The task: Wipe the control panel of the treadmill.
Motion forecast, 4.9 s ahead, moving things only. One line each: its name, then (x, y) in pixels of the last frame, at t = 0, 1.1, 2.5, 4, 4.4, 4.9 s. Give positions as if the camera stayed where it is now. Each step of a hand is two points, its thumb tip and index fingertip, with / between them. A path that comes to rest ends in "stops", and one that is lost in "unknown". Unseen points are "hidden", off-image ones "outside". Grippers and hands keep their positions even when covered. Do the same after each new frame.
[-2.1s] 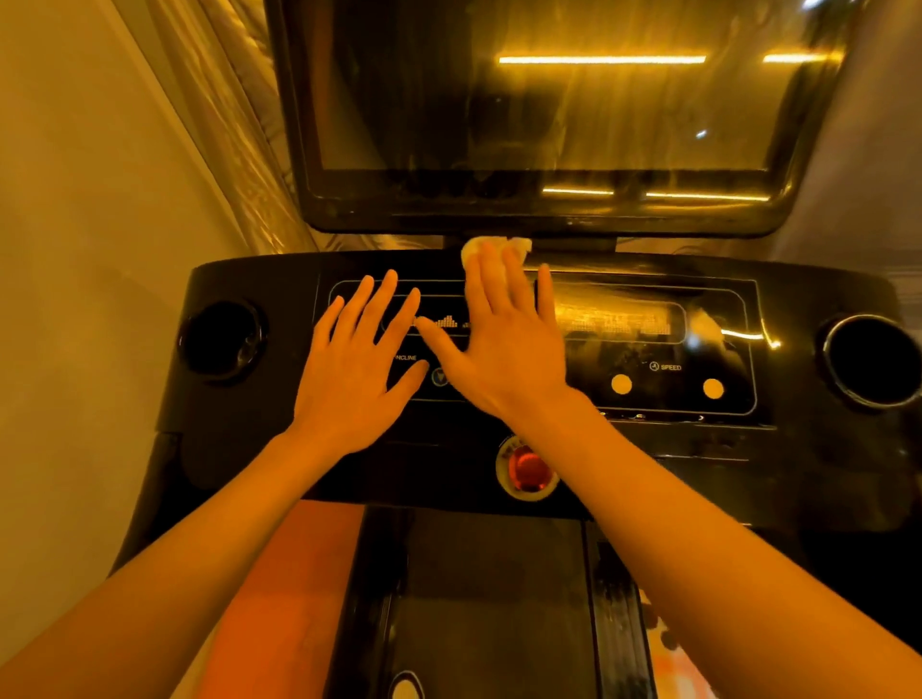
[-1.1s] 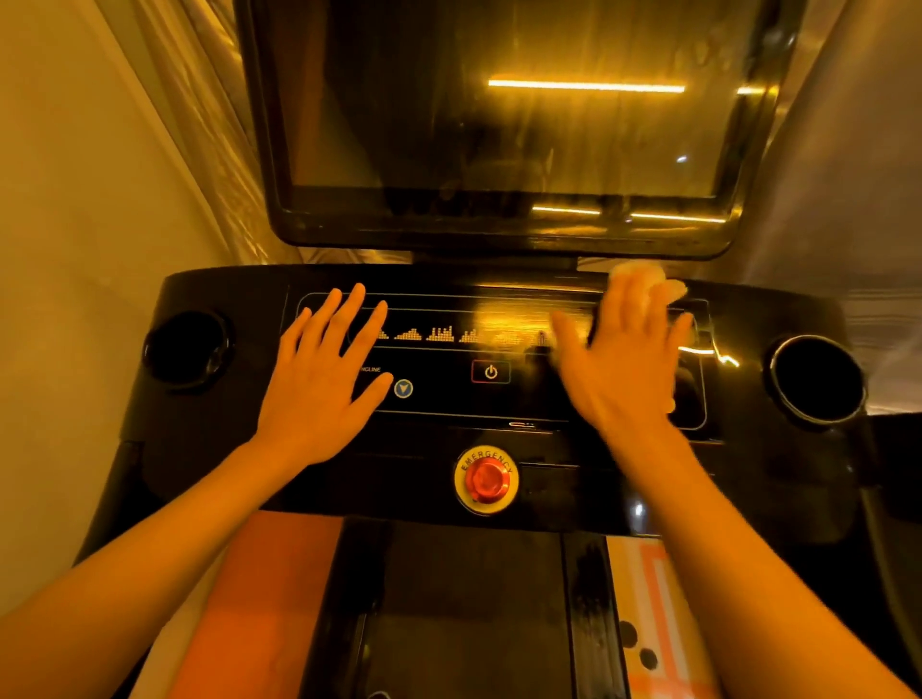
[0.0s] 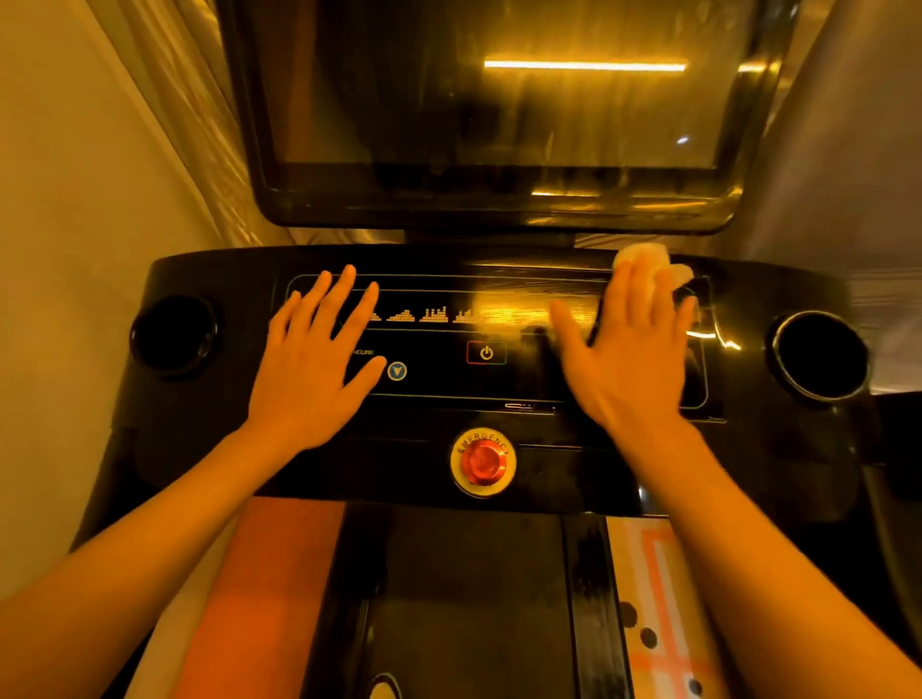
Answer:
small crumpled white wipe: (647, 265) (710, 319) (545, 260) (576, 310) (720, 348) (761, 361)
left hand: (380, 352)/(367, 283) (379, 352)/(365, 283) (380, 354)/(365, 284) (426, 383)/(420, 312) stops
right hand: (561, 301)/(632, 257) (632, 339)/(688, 300) (481, 326)/(523, 255) (491, 380)/(553, 304) (654, 388)/(704, 339) (697, 395)/(743, 350)

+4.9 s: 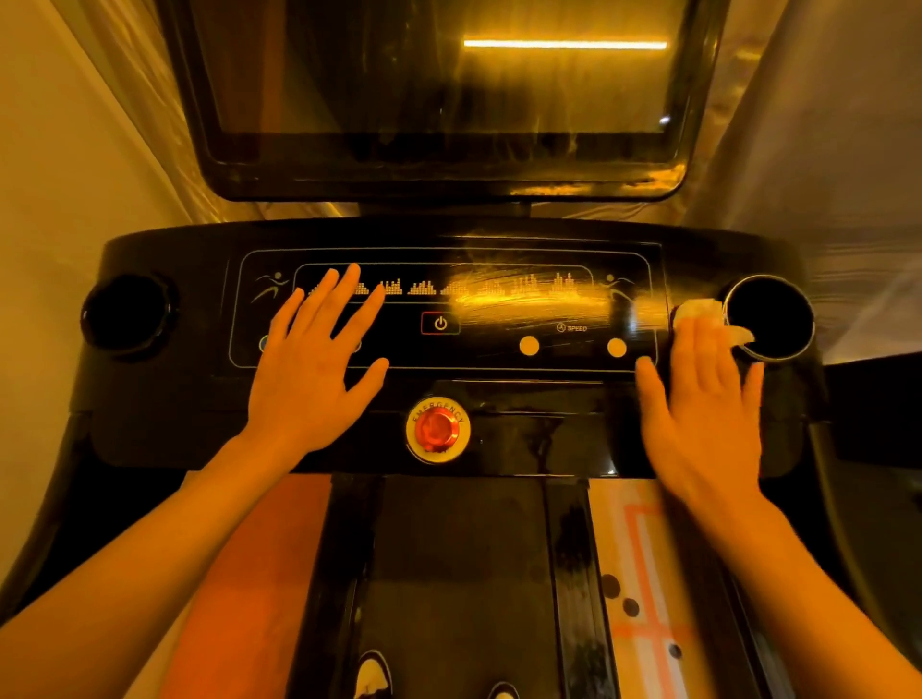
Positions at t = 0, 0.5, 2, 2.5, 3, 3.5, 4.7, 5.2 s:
small crumpled white wipe: (707, 321) (697, 331) (520, 386) (427, 376) (482, 420) (557, 418) (545, 423) (449, 461)
right hand: (644, 356)/(694, 313) (652, 368)/(682, 325) (512, 456)/(503, 394) (462, 414)/(422, 380) (480, 502)/(477, 430) (538, 498)/(548, 426) (534, 506)/(532, 433) (475, 537)/(447, 468)

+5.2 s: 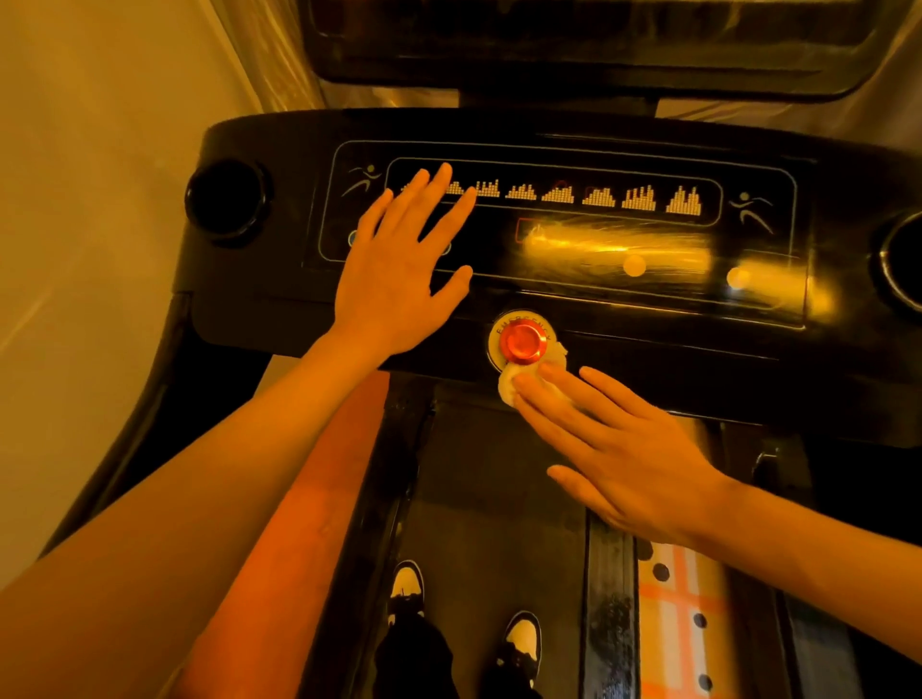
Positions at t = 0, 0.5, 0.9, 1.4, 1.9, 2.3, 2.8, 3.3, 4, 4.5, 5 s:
small crumpled white wipe: (529, 379) (576, 381) (575, 318) (594, 293) (711, 308) (751, 340) (799, 369) (834, 369) (830, 318) (863, 292) (882, 239)
left hand: (464, 258)/(462, 183) (464, 256)/(460, 182) (465, 258)/(464, 186) (468, 260)/(464, 187) (499, 254)/(478, 181) (681, 291)/(675, 209) (682, 292)/(668, 210) stops
right hand: (548, 457)/(526, 385) (592, 463)/(578, 386) (539, 403)/(563, 326) (558, 366)/(579, 298) (664, 381)/(694, 316) (703, 417)/(726, 350) (738, 436)/(779, 371) (772, 436)/(797, 371) (747, 390)/(796, 322) (742, 354)/(829, 294) (759, 292)/(853, 245)

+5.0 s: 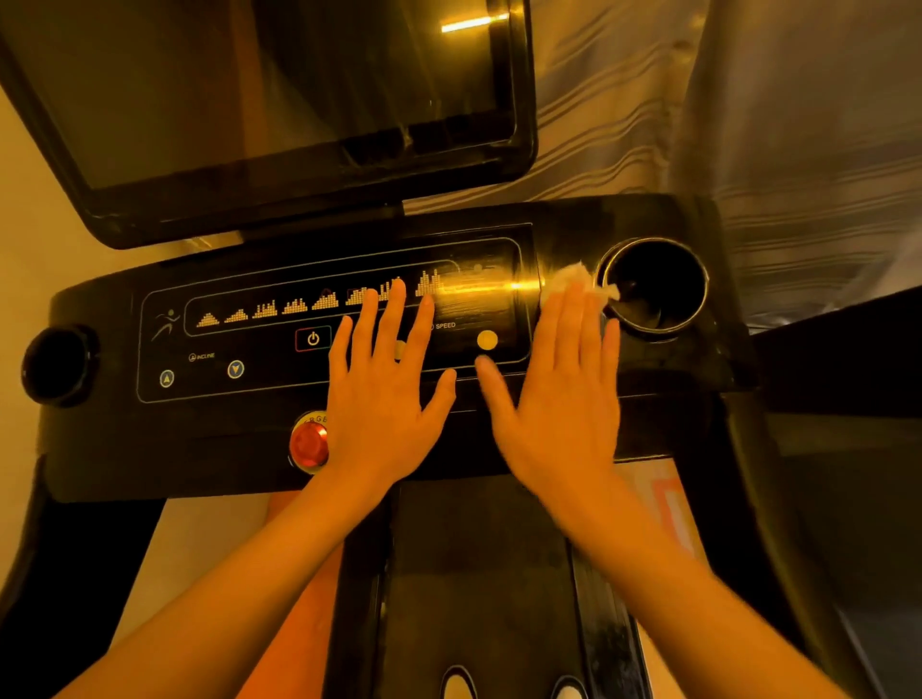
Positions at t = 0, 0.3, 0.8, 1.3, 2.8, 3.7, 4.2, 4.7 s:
small crumpled white wipe: (573, 285) (587, 215) (564, 187) (584, 296) (741, 317) (741, 319) (768, 331) (740, 291)
left hand: (446, 364)/(418, 295) (446, 362)/(418, 294) (446, 362)/(420, 294) (447, 362)/(418, 295) (562, 347)/(556, 277) (560, 350)/(553, 281) stops
right hand: (486, 353)/(566, 290) (505, 263)/(581, 215) (503, 228)/(553, 186) (534, 363)/(572, 297) (661, 321)/(722, 307) (696, 365)/(707, 322) (722, 391)/(737, 332) (727, 357)/(709, 298)

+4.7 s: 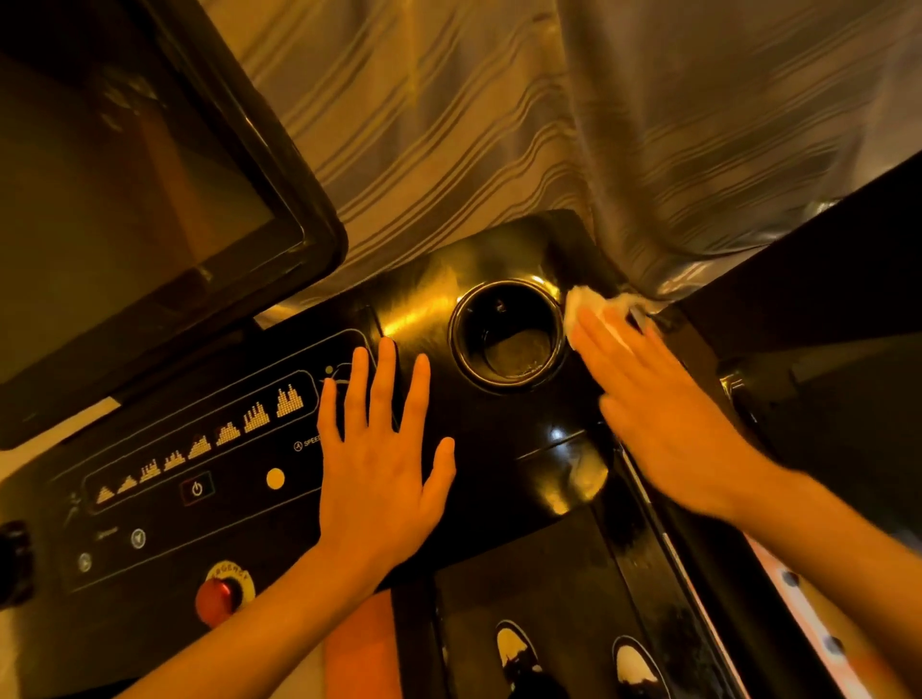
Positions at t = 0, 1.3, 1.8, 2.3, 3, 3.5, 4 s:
small crumpled white wipe: (596, 313) (613, 284) (642, 351) (659, 341) (604, 241) (565, 244) (539, 207)
left hand: (444, 431)/(411, 358) (450, 430)/(414, 358) (484, 428)/(427, 349) stops
right hand: (602, 390)/(573, 326) (599, 345)/(593, 288) (628, 424)/(617, 362) (644, 389)/(629, 340) (591, 292)/(579, 244) (582, 314)/(547, 267) (559, 266)/(527, 220)

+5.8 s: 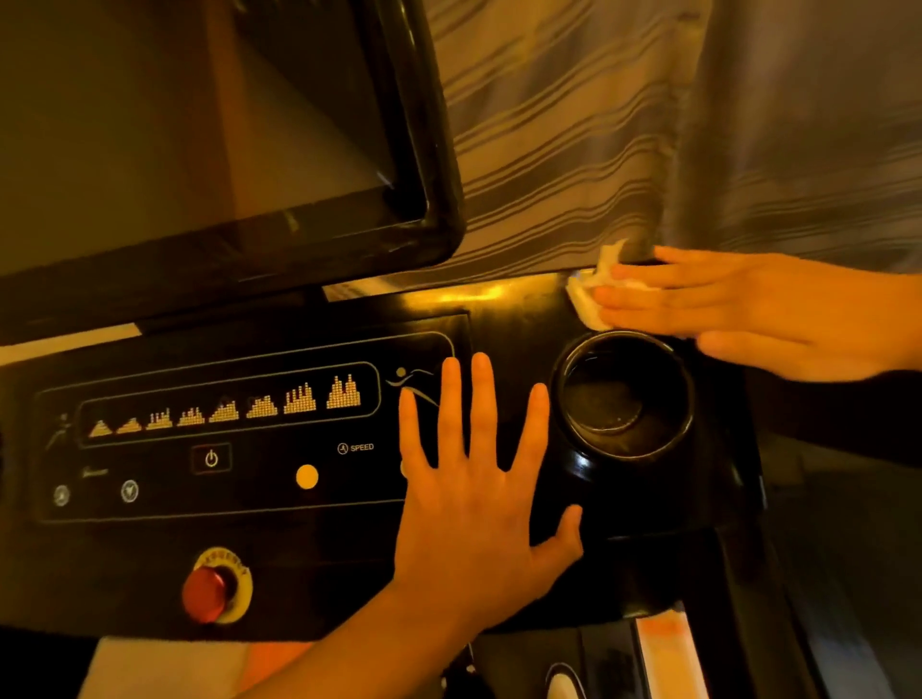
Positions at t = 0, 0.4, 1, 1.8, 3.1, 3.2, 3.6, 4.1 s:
small crumpled white wipe: hidden hidden (637, 281) (650, 498) (468, 355) (485, 444) (491, 415) (501, 454)
left hand: (565, 500)/(523, 386) (562, 500)/(523, 387) (563, 492)/(521, 384) (562, 486)/(521, 380) (452, 478)/(412, 389) (446, 480)/(412, 390) stops

